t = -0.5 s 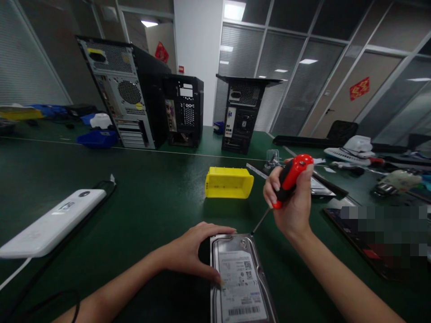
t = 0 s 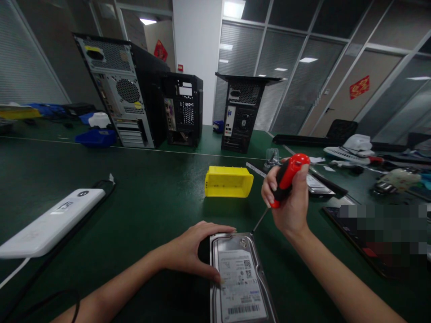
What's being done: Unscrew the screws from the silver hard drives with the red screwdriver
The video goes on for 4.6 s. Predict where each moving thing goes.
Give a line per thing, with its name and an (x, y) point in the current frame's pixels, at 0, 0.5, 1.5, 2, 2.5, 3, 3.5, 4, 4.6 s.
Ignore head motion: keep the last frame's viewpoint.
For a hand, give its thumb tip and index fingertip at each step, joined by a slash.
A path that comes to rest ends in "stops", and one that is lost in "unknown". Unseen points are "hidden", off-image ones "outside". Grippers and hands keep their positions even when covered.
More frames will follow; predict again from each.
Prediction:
red and black screwdriver: (282, 188) (282, 189) (282, 189) (273, 189) (276, 191) stops
right hand: (306, 166)/(282, 168) (302, 166)/(280, 163) (301, 166)/(278, 164) (283, 174)/(273, 162) (291, 175)/(265, 163) (286, 174)/(270, 162) (291, 167)/(277, 161) (276, 175)/(284, 166) (288, 171)/(278, 164)

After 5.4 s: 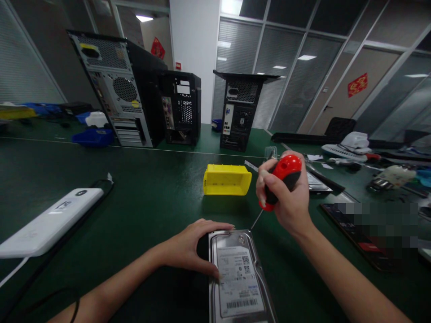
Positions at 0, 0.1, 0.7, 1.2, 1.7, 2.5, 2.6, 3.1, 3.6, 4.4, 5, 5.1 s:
right hand: (263, 174)/(280, 163) (275, 170)/(279, 160) (277, 166)/(276, 157) (265, 167)/(284, 159) (262, 167)/(268, 159) (259, 171)/(268, 163) (261, 166)/(270, 156) (254, 168)/(276, 153) (265, 155)/(274, 152) (287, 151)/(274, 158) (295, 145)/(285, 163) (296, 145)/(287, 163)

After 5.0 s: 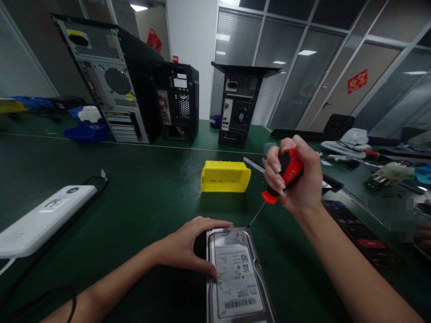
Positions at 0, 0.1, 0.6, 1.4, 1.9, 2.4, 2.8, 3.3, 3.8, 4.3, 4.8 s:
red and black screwdriver: (279, 180) (280, 180) (282, 180) (279, 180) (277, 180) (277, 180) (277, 180) (277, 180) (277, 180) (277, 181) (269, 179)
right hand: (299, 138)/(288, 158) (301, 138)/(290, 158) (303, 137)/(291, 157) (298, 138)/(290, 158) (298, 139)/(289, 157) (299, 139)/(287, 154) (299, 137)/(287, 154) (300, 138)/(287, 154) (300, 137)/(288, 155) (298, 139)/(285, 154) (283, 148)/(269, 155)

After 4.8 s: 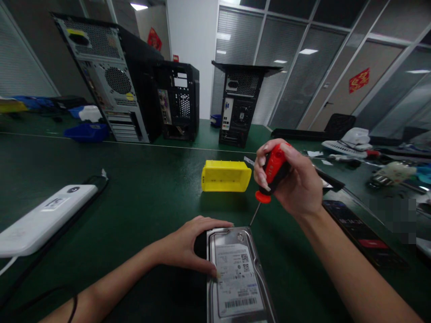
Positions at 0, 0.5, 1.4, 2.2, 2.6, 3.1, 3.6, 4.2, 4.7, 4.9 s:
red and black screwdriver: (269, 179) (269, 178) (267, 178) (268, 177) (273, 182) (269, 180) (274, 182) (263, 180) (260, 178) (268, 176)
left hand: (215, 281)/(232, 226) (216, 281)/(232, 226) (216, 282)/(232, 226) (217, 281)/(233, 226) (216, 282)/(232, 226) (215, 282)/(231, 227) (215, 281)/(231, 226) (220, 276)/(232, 224) (256, 254)/(254, 226) (254, 253)/(251, 230)
right hand: (284, 148)/(270, 155) (272, 149)/(269, 151) (272, 151)/(264, 148) (286, 144)/(267, 149) (266, 156)/(275, 152) (292, 145)/(264, 151) (274, 151)/(280, 151) (268, 158)/(262, 152) (263, 155)/(258, 147) (261, 158)/(269, 145)

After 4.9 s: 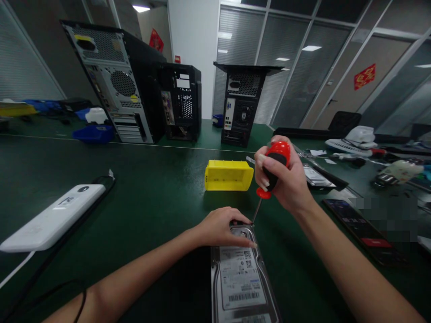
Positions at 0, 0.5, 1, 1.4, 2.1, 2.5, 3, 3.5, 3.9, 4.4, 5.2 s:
left hand: (256, 250)/(253, 228) (249, 248)/(252, 226) (251, 247)/(253, 224) (250, 243)/(252, 224) stops
right hand: (262, 158)/(269, 145) (265, 149)/(271, 146) (270, 146)/(268, 148) (274, 147)/(265, 146) (269, 156)/(265, 149) (281, 143)/(256, 147) (280, 148)/(268, 147) (271, 155)/(269, 151) (279, 148)/(265, 154) (284, 143)/(262, 150) (274, 152)/(271, 152)

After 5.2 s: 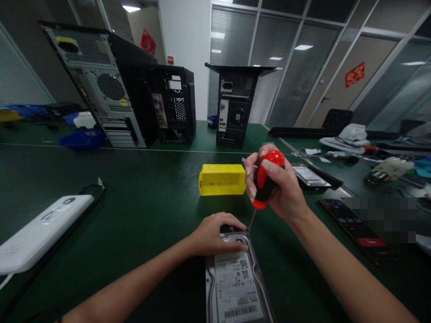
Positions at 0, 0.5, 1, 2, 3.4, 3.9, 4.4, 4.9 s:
right hand: (265, 163)/(264, 160) (276, 151)/(252, 159) (282, 148)/(255, 156) (263, 166)/(266, 160) (267, 161)/(264, 157) (260, 167)/(269, 162) (275, 154)/(266, 157) (259, 166)/(258, 159)

